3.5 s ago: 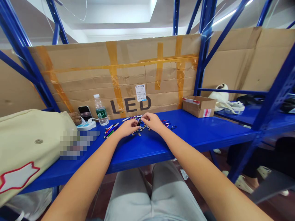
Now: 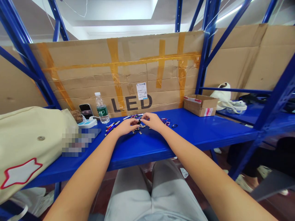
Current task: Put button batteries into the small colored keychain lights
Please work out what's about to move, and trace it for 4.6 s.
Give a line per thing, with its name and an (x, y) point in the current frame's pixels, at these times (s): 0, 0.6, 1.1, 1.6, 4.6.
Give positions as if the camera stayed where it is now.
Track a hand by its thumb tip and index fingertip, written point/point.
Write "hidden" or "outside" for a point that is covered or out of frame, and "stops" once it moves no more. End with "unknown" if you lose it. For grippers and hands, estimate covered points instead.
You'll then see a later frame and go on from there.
left hand: (139, 125)/(140, 124) (108, 121)/(107, 124) (104, 122)/(102, 125) (100, 123)/(99, 126) (113, 115)/(111, 117)

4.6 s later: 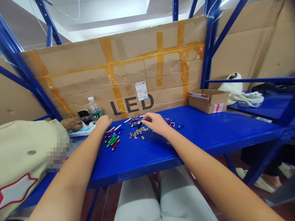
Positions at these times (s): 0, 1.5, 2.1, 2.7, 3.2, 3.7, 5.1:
left hand: (113, 119)/(110, 121) (135, 129)/(138, 126) (138, 130)/(140, 130) (138, 128)/(137, 129) (139, 129)/(134, 132) (140, 130)/(135, 133) (141, 127)/(143, 125)
right hand: (142, 121)/(143, 122) (141, 138)/(141, 138) (139, 127)/(137, 126) (158, 119)/(158, 119) (156, 126)/(155, 127) (153, 127)/(153, 129) (143, 123)/(143, 122)

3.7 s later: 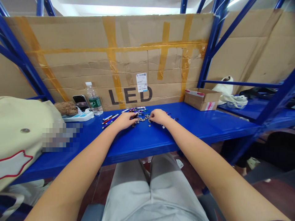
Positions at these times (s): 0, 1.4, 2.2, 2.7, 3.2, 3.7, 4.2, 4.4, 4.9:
black keychain light: (135, 116) (138, 114) (140, 114) (140, 112) (140, 116) (142, 114) (142, 112) (138, 110) (136, 113)
left hand: (139, 119)/(134, 122) (140, 116)/(141, 115) (139, 116)/(138, 116) (141, 114)/(141, 113) (142, 119)/(141, 123) (142, 116)/(141, 115) (139, 113)/(140, 112) (138, 113)/(137, 111) (137, 115)/(135, 115)
right hand: (150, 118)/(150, 119) (142, 113)/(142, 112) (142, 113)/(145, 117) (143, 108)/(145, 115) (143, 115)/(146, 120) (144, 110)/(147, 117) (144, 110)/(148, 117) (158, 106)/(161, 111) (173, 117)/(176, 117)

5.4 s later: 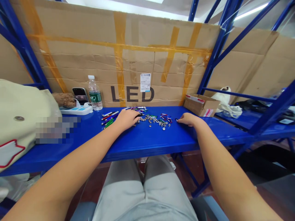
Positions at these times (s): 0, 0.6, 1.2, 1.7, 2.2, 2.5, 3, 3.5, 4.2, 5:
black keychain light: (140, 115) (138, 108) (135, 108) (138, 113) (137, 112) (134, 110) hidden hidden hidden hidden
left hand: (140, 117)/(138, 117) (142, 109)/(140, 111) (141, 108)/(139, 115) (143, 113)/(140, 116) (141, 113)/(139, 115) (137, 111)/(135, 112) (133, 105)/(132, 105) (120, 121)/(114, 122) (133, 110)/(132, 107) (138, 113)/(138, 108)
right hand: (178, 122)/(181, 124) (159, 111)/(160, 113) (139, 116)/(138, 115) (145, 110)/(145, 114) (143, 113)/(144, 117) (155, 105)/(154, 107) (159, 108)/(158, 110) (153, 113)/(152, 115) (148, 115)/(147, 117) (144, 120)/(143, 121)

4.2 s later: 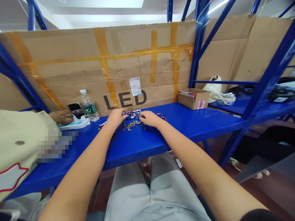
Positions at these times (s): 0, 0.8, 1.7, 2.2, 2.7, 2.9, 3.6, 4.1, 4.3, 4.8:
green keychain light: hidden (127, 114) (132, 113) (133, 115) (133, 116) (132, 116) (131, 115) (129, 115) (130, 116) (133, 117)
left hand: (126, 115)/(125, 113) (132, 117)/(131, 113) (135, 114)/(133, 108) (138, 118)/(139, 117) (136, 118)/(137, 117) (136, 117)/(136, 116) (134, 117)/(135, 113) (133, 118)/(131, 118) (133, 119)/(130, 122) (135, 121)/(133, 124)
right hand: (141, 118)/(141, 120) (139, 123)/(138, 124) (138, 111)/(139, 111) (137, 111)/(137, 111) (136, 114)/(134, 115) (136, 114)/(134, 114) (139, 116)/(137, 115) (135, 126)/(134, 126) (136, 121)/(135, 122) (135, 115)/(135, 116)

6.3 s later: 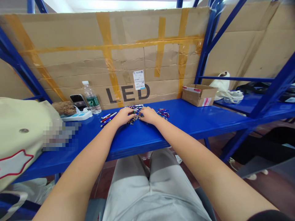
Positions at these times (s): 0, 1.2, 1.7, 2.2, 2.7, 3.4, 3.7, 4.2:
right hand: (140, 118)/(139, 117) (137, 113)/(136, 113) (151, 103)/(148, 103) (152, 107)/(150, 108) (151, 112)/(149, 112) (140, 108)/(139, 109) (140, 112)/(140, 114) (141, 115)/(141, 116)

